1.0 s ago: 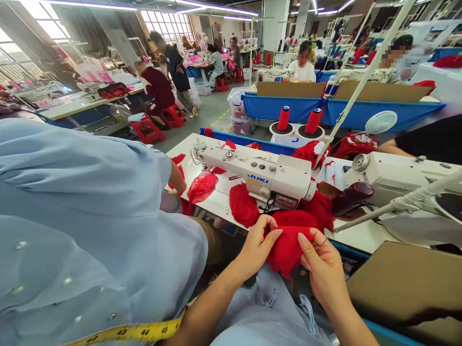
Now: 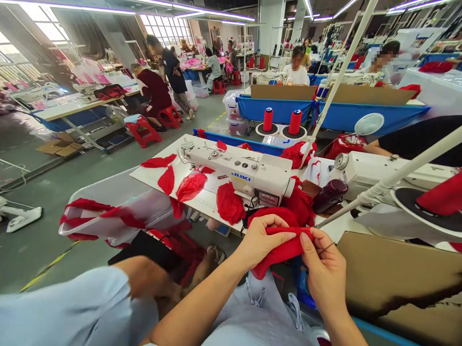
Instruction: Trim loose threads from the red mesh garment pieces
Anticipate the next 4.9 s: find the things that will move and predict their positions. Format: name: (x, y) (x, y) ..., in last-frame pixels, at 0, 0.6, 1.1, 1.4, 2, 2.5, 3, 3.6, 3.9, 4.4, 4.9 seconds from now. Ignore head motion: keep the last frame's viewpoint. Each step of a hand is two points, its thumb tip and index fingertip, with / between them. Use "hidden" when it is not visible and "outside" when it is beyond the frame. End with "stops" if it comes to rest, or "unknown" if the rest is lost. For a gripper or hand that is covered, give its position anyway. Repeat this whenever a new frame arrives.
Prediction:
red mesh garment piece: (280, 249) (260, 246) (234, 237) (227, 239) (216, 239) (205, 240) (210, 244) (214, 244) (223, 240) (229, 237) (224, 236)
thin metal needle: (326, 247) (303, 241) hidden hidden hidden (219, 223) (228, 227) (235, 229) (230, 228) (237, 226) (244, 225)
left hand: (297, 233)/(289, 233) (273, 229)/(270, 228) (245, 221)/(243, 225) (238, 222)/(237, 225) (225, 224)/(225, 229) (222, 224)/(220, 230) (227, 225)/(223, 231) (232, 230)/(231, 235) (232, 239)/(242, 232) (234, 228)/(238, 236) (235, 237)/(242, 236)
right hand: (303, 235)/(303, 231) (280, 232)/(280, 234) unknown

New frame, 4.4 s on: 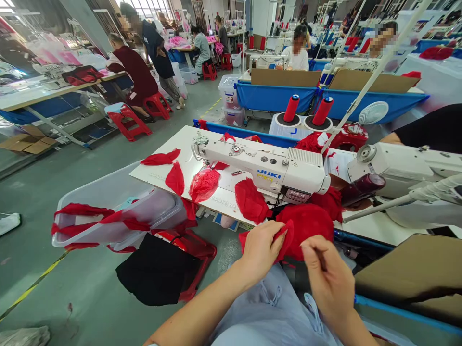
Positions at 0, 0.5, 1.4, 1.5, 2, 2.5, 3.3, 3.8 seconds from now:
red mesh garment piece: (278, 242) (273, 242) (272, 247) (272, 248) (250, 232) (259, 246) (277, 241) (287, 242)
thin metal needle: (296, 232) (300, 230) hidden hidden hidden hidden (319, 228) hidden
left hand: (282, 232)/(287, 240) (284, 242)/(290, 240) (283, 242)/(272, 245) (277, 242)/(265, 239) (243, 216)/(233, 219) (274, 219)/(274, 228) (267, 218)/(268, 225) (279, 222)/(281, 224)
right hand: (304, 247)/(297, 251) (287, 239)/(292, 244) (330, 253)/(329, 266) (331, 247)/(333, 262) (374, 254)/(391, 286) (277, 254)/(275, 240) (304, 223)/(300, 230) (309, 227)/(311, 227)

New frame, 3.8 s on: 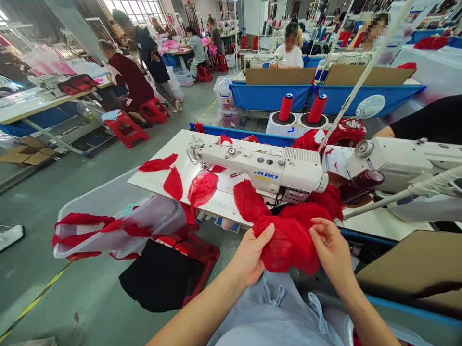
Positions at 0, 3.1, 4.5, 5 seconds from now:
red mesh garment piece: (286, 245) (250, 204) (246, 202) (243, 202)
left hand: (276, 225)/(279, 227) (236, 194)/(232, 192) (247, 210)/(244, 210) (232, 202)/(233, 196)

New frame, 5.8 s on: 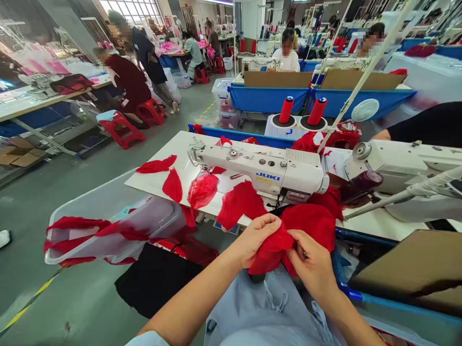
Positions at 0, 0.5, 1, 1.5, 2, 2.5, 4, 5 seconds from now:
red mesh garment piece: (271, 250) (279, 253) (274, 261) (286, 243) (285, 244) (285, 253) (283, 265) (283, 264)
thin metal needle: hidden hidden hidden (314, 236) (316, 233) (324, 237) (294, 238) (297, 240)
left hand: (283, 221)/(279, 228) (260, 229)/(258, 233) (281, 235)/(272, 253) (268, 228)/(269, 228) (276, 233)/(277, 237) (296, 239)/(289, 233) (299, 240)/(290, 244) (300, 240)/(291, 244)
right hand: (290, 244)/(283, 234) (292, 238)/(287, 247) (286, 248)/(282, 238) (295, 240)/(297, 244) (295, 239)/(294, 236) (302, 239)/(301, 237) (310, 258)/(294, 236) (305, 255)/(296, 235)

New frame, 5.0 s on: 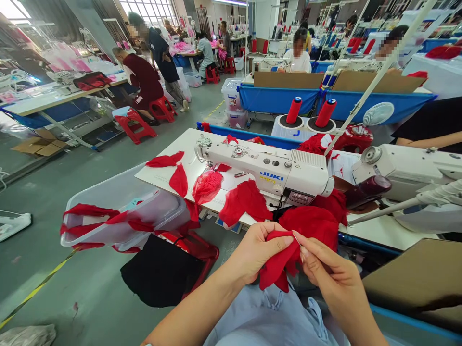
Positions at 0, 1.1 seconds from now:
left hand: (297, 237)/(289, 241) (294, 248)/(299, 257)
right hand: (302, 253)/(294, 233) (306, 249)/(294, 246)

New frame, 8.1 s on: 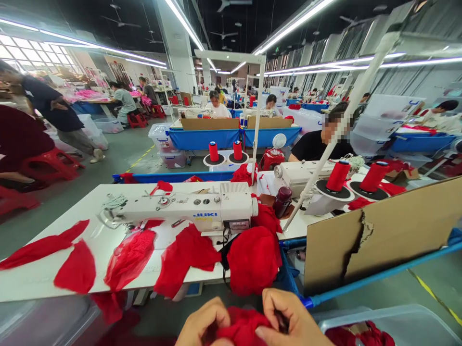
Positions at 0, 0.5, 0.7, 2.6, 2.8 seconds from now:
red mesh garment piece: (242, 328) (260, 329) (258, 338) hidden hidden
left hand: (233, 334)/(221, 337) (260, 325)/(254, 345) (250, 323)/outside unknown
right hand: (252, 328)/(279, 323) (268, 286)/(280, 312) (263, 291)/(280, 314) unknown

